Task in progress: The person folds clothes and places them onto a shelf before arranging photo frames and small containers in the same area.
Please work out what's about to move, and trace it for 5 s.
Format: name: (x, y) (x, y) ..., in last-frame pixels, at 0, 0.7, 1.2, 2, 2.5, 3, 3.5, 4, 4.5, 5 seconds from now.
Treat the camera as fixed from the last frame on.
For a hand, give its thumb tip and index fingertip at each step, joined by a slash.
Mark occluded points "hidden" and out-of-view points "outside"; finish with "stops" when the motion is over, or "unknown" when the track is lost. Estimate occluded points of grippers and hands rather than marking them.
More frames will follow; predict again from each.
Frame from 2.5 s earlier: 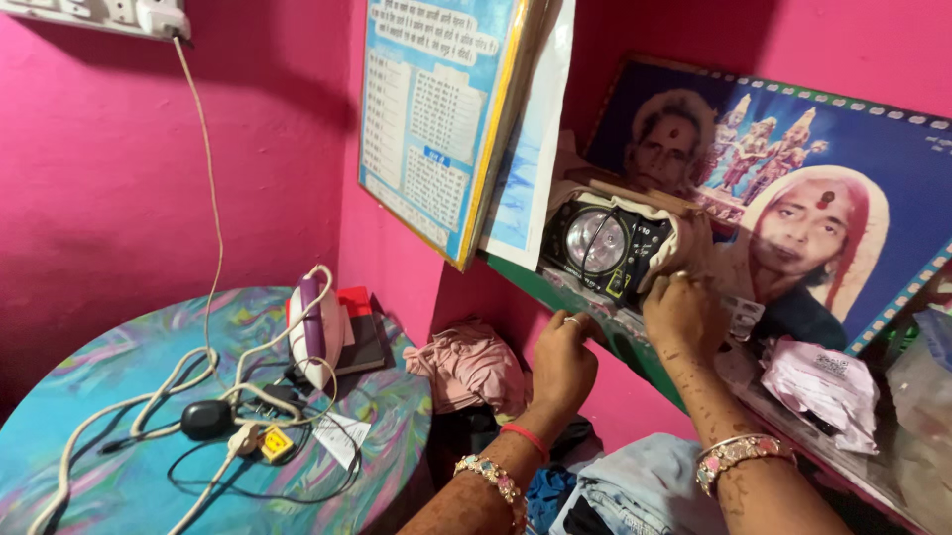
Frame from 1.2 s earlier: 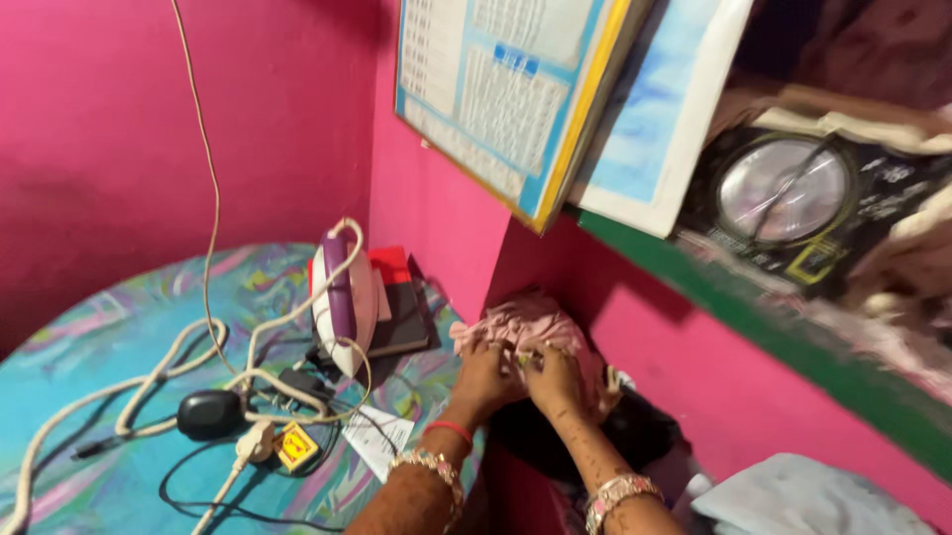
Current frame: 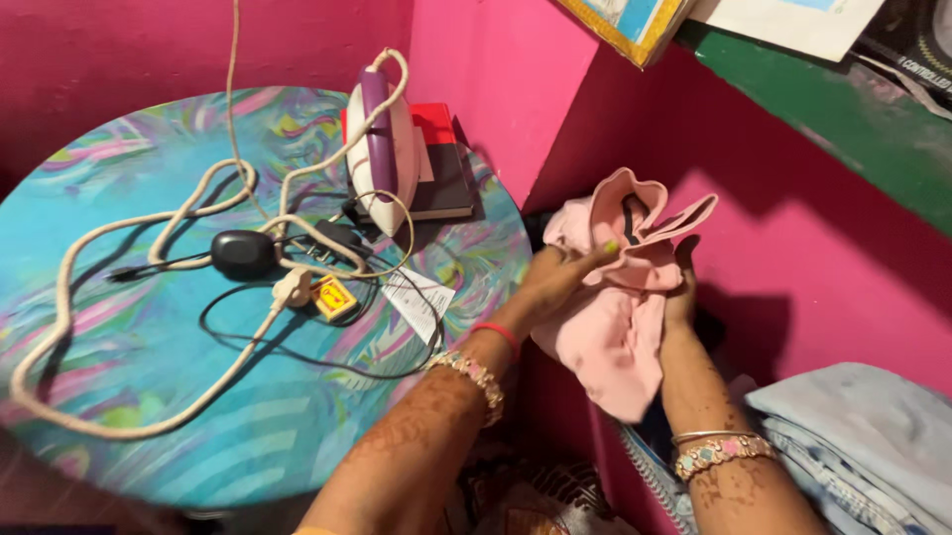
pink garment: (617, 297) (659, 418) outside outside hidden hidden outside outside outside outside
left hand: (612, 255)/(601, 253) (694, 364)/(667, 312) outside/(706, 508) outside unknown
right hand: (653, 259)/(641, 256) (715, 398)/(693, 375) outside unknown

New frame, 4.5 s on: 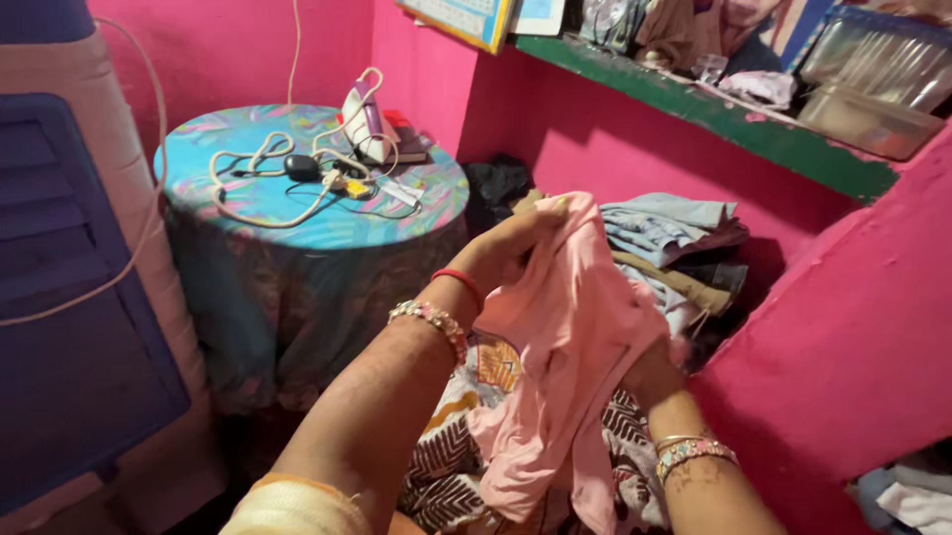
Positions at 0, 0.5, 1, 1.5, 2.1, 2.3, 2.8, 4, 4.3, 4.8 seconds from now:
pink garment: (573, 349) (556, 320) (598, 309) (589, 310) (635, 261) (633, 275) (581, 280) (586, 254) (572, 242) (564, 257)
left hand: (565, 196)/(582, 196) (505, 223)/(514, 238) (493, 163)/(486, 177) (470, 155)/(465, 175) (419, 90)/(431, 102) (408, 104)/(426, 124) (587, 164)/(581, 182) (516, 204)/(522, 197) (508, 168)/(501, 159) (513, 163)/(512, 158)
right hand: (700, 242)/(660, 243) (678, 253)/(648, 251) (669, 251)/(651, 271) (734, 255)/(714, 269) (858, 233)/(847, 225) (832, 236)/(825, 228) (621, 196)/(624, 176) (673, 183)/(665, 153) (658, 188)/(659, 164) (643, 201)/(654, 201)

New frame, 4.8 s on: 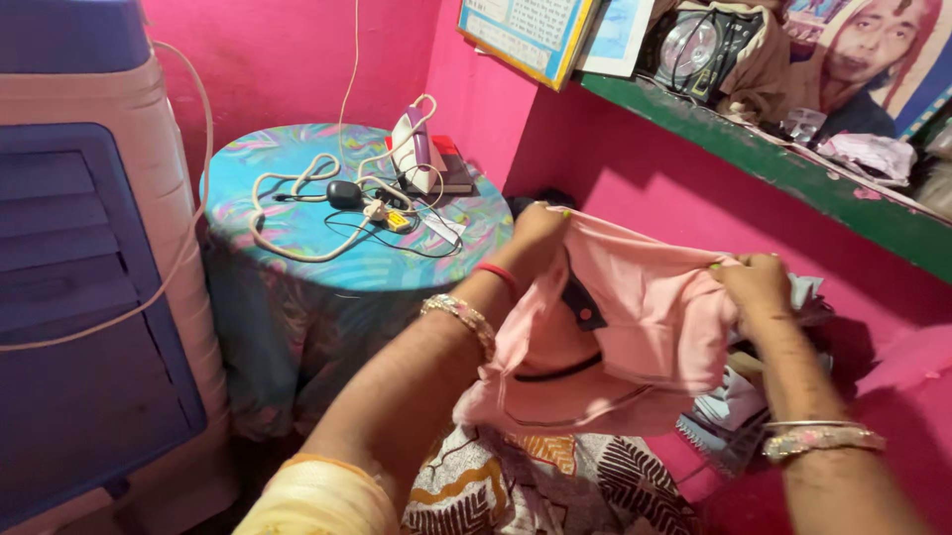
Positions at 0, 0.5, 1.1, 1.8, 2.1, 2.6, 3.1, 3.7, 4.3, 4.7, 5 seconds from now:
pink garment: (617, 327) (632, 322) (676, 279) (730, 405) (788, 450) outside outside (769, 466) (584, 485) (564, 493) (567, 505)
left hand: (567, 219)/(567, 212) (706, 230)/(711, 243) (658, 358)/(602, 290) (708, 303)/(719, 309) (789, 338)/(809, 360) outside (919, 515)/(920, 526) (774, 435)/(766, 444) (612, 382)/(604, 391) (582, 378)/(570, 383) (573, 442)/(567, 446)
right hand: (716, 272)/(728, 272) (702, 225)/(692, 233) (746, 231)/(767, 204) (799, 340)/(772, 320) (846, 420)/(805, 410) outside outside (801, 458)/(789, 461) (615, 457)/(613, 451) (583, 459)/(586, 462) (591, 479)/(598, 486)

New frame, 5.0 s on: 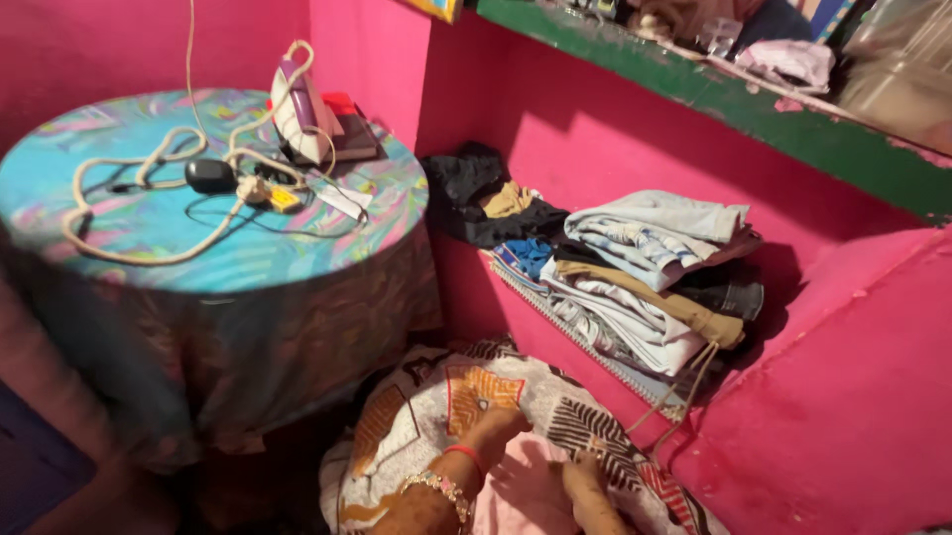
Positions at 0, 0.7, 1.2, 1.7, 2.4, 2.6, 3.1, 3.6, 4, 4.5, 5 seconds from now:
pink garment: (528, 487) (516, 457) (526, 433) (517, 493) (489, 501) (501, 462) (513, 325) (415, 129) (344, 167) stops
left hand: (528, 420)/(523, 424) (533, 386)/(528, 383) (538, 384)/(542, 371) (532, 444)/(529, 433) (500, 443)/(482, 434) (495, 415)/(469, 382) (514, 310)/(479, 306) (413, 139)/(366, 142) (338, 156)/(298, 127) (385, 188)/(377, 165) (388, 193)/(373, 163)
right hand: (552, 455)/(561, 459) (553, 410)/(535, 418) (555, 385)/(547, 382) (558, 416)/(551, 408) (532, 444)/(522, 440) (541, 421)/(530, 420) (537, 325)/(530, 333) (448, 153)/(436, 161) (384, 195)/(377, 189) (432, 190)/(428, 189) (430, 181)/(427, 187)

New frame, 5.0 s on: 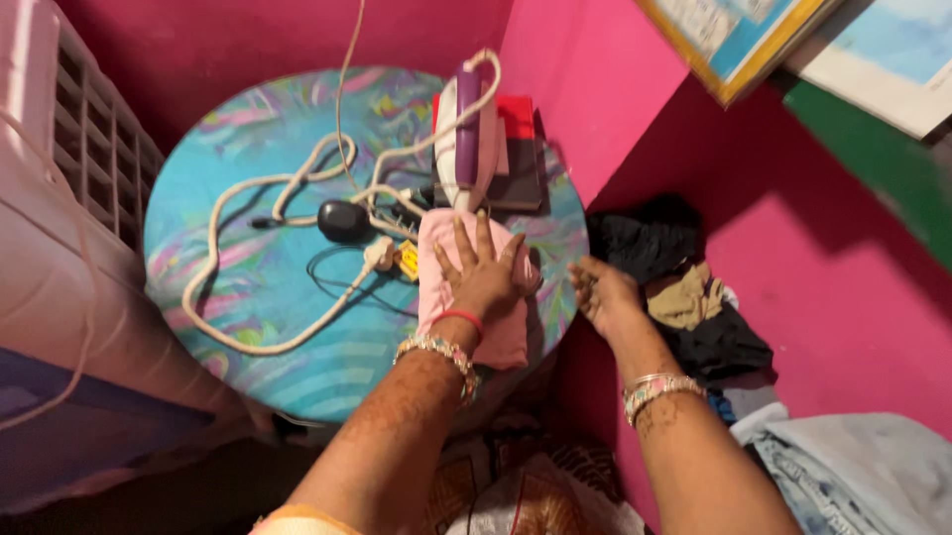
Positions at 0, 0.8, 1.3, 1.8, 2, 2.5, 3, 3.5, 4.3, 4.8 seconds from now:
black garment: (662, 267) (662, 268) (652, 262) (667, 256) (667, 254) (688, 230) (765, 167) (827, 158) (878, 310) outside
left hand: (526, 287)/(520, 235) (531, 264)/(528, 236) (529, 268)/(527, 237) (546, 269)/(529, 219) (591, 299)/(577, 216) (628, 187)/(644, 110) (695, 27)/outside outside outside outside
right hand: (585, 259)/(579, 264) (629, 262)/(649, 263) (661, 247)/(686, 250) (608, 230)/(642, 215) (598, 227)/(626, 203) (765, 112)/(747, 116) (935, 125)/(951, 106) outside outside outside

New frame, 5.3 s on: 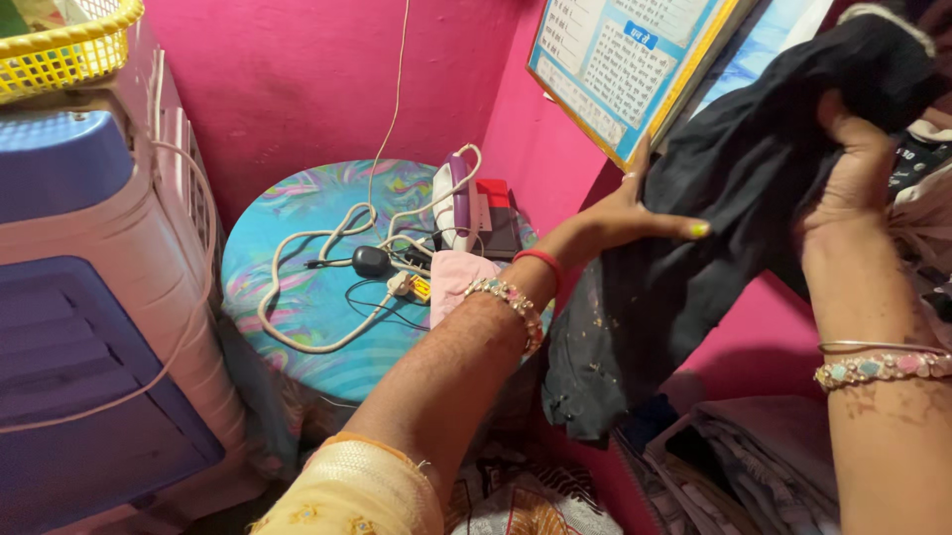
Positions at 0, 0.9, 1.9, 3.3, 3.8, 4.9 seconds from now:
black garment: (714, 223) (619, 313) (590, 339) (665, 330) (687, 339) (664, 318)
left hand: (699, 233)/(641, 134) (600, 251)/(608, 252) (629, 214)/(629, 227) (613, 295)/(568, 293) (662, 328)/(619, 305) (634, 316)/(622, 284)
right hand: (830, 93)/(815, 79) (720, 189)/(749, 181) (636, 284)/(621, 279) (756, 392)/(697, 344) (686, 351)/(668, 342) (646, 327)/(648, 350)

